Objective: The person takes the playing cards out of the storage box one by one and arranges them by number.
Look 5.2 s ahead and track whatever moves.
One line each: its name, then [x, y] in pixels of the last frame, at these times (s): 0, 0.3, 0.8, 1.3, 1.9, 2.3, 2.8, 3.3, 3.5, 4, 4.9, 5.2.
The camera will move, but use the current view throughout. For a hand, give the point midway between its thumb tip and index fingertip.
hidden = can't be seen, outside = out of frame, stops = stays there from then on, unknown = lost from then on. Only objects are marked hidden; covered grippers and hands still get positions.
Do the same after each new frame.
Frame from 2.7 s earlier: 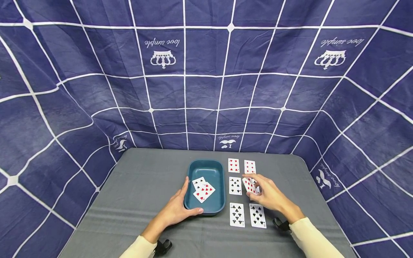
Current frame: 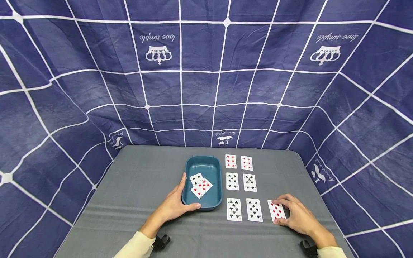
eight of hearts playing card: [201, 188] [201, 188] [201, 188] [201, 188] [201, 188] [201, 188] [197, 187] [195, 185] [195, 184] [195, 184] [202, 176] [207, 173]
right hand: [272, 216] [270, 211] [254, 194] [228, 188] [202, 187] [197, 192] [193, 191] [189, 186] [189, 188] [190, 187] [195, 178] [201, 176]

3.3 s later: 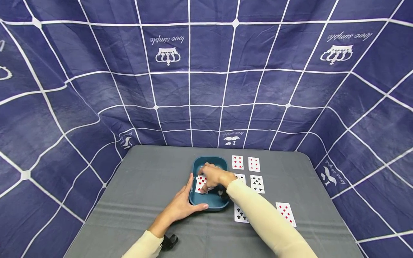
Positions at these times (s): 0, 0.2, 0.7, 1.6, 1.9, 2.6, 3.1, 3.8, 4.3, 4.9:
eight of hearts playing card: [202, 185] [202, 185] [203, 185] [209, 176] [214, 173] [232, 172] [254, 176] [274, 182] [276, 185] [276, 185]
right hand: [197, 186] [196, 188] [197, 188] [202, 179] [208, 177] [229, 180] [252, 183] [270, 189] [272, 192] [271, 188]

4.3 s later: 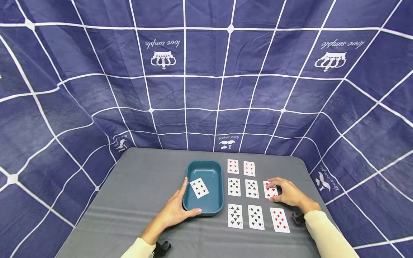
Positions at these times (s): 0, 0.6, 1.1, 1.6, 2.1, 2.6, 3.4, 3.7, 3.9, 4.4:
right hand: [266, 197] [265, 193] [254, 187] [238, 187] [220, 188] [200, 190] [193, 193] stops

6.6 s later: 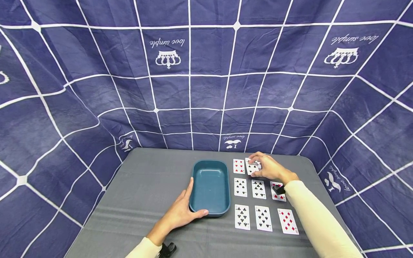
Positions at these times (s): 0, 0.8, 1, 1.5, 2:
six of spades playing card: [252, 166] [272, 168] stops
right hand: [249, 172] [269, 174] stops

